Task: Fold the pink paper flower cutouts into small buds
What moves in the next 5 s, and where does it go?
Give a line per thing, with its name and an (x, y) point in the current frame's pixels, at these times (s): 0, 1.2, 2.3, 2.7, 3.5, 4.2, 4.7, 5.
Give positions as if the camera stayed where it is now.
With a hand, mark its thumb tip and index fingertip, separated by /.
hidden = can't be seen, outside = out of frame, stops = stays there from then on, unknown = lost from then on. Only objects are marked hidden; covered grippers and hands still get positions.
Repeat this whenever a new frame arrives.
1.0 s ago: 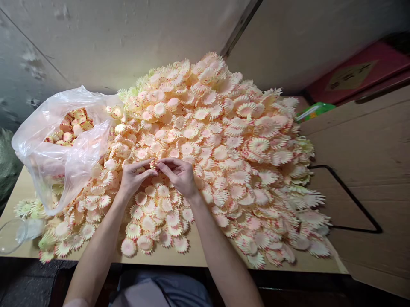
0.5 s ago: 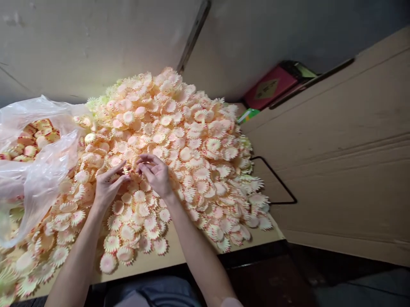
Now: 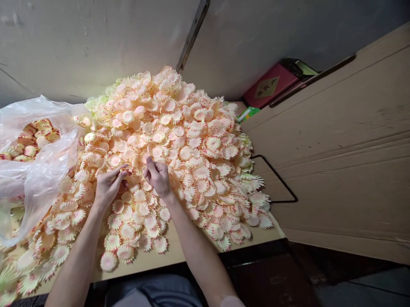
left hand: (125, 173)/(125, 165) (131, 177)/(129, 168) (129, 175)/(125, 175) (128, 173)/(126, 173) (129, 177)/(129, 175) (130, 176)/(130, 175) (124, 174)/(125, 176) (125, 173)/(125, 174)
right hand: (148, 159)/(145, 177) (133, 174)/(132, 169) (131, 178)/(132, 169) (129, 181)/(130, 169) (129, 179)/(131, 167) (131, 177)/(130, 168) (130, 177)/(132, 167) (130, 175)/(133, 169)

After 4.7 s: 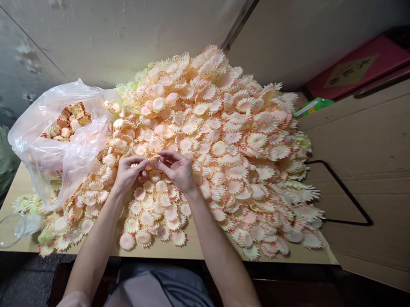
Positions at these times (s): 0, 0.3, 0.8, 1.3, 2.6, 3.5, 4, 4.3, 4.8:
left hand: (150, 161)/(149, 164) (150, 160)/(149, 162) (153, 162)/(151, 166) (151, 163)/(149, 166) (155, 164)/(151, 163) (148, 158)/(145, 154) (152, 163)/(149, 154) (147, 159)/(141, 157) (152, 161)/(151, 161)

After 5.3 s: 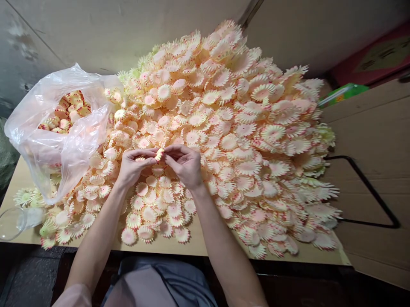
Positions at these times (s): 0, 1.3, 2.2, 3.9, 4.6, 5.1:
left hand: (158, 161)/(155, 155) (155, 154)/(151, 149) (157, 154)/(155, 150) (158, 155)/(156, 155) (152, 152)/(150, 139) (156, 157)/(153, 141)
right hand: (161, 156)/(163, 152) (168, 154)/(178, 153) (158, 163)/(167, 158) unknown

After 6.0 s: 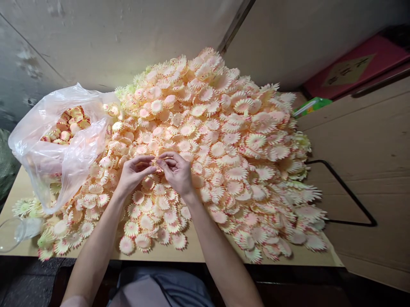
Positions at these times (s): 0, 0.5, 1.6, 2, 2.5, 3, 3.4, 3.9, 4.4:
left hand: (155, 169)/(154, 160) (157, 169)/(155, 163) (156, 170)/(154, 162) (155, 167)/(154, 162) (153, 166)/(151, 162) (147, 163)/(145, 159) (153, 164)/(153, 161) (153, 167)/(153, 161) (151, 165)/(148, 161)
right hand: (158, 162)/(158, 158) (170, 156)/(168, 157) (157, 164)/(156, 159) (159, 161)/(157, 160) (158, 163)/(156, 163) (191, 148)/(186, 143) (155, 165)/(156, 161) (158, 162)/(155, 162) (155, 167)/(154, 165)

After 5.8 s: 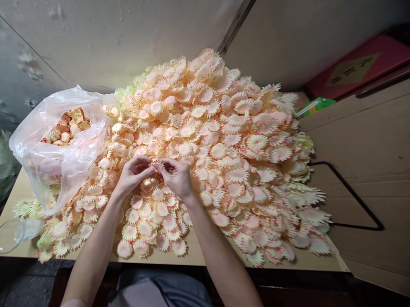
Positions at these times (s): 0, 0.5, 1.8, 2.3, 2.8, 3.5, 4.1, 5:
right hand: (155, 166)/(154, 165) (156, 166)/(154, 160) (160, 162)/(160, 154) (161, 162)/(159, 162) (187, 154)/(177, 145) (155, 166)/(154, 163) (154, 167)/(155, 163) (161, 160)/(162, 164)

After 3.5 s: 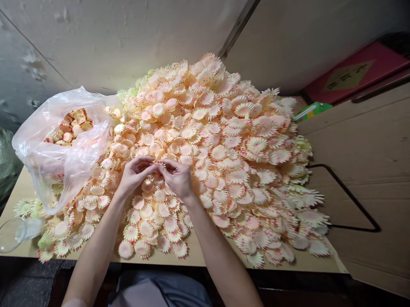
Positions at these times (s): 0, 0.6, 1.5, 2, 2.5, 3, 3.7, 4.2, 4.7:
small stack of pink paper flower cutouts: (158, 165) (155, 167) (158, 166) (147, 169) (153, 165) (159, 165) (156, 165) (154, 168) (155, 164)
left hand: (155, 169)/(153, 163) (151, 168)/(148, 162) (154, 169)/(149, 165) (146, 168)/(145, 165) (152, 166)/(148, 162) (157, 167)/(155, 167) (154, 169)/(152, 169) (151, 168)/(149, 170) (153, 166)/(153, 165)
right hand: (157, 167)/(156, 164) (156, 167)/(157, 163) (163, 161)/(164, 165) (197, 148)/(192, 152) (153, 169)/(156, 167) (158, 165)/(160, 175) (160, 165)/(156, 167) (193, 149)/(190, 152) (154, 170)/(156, 161)

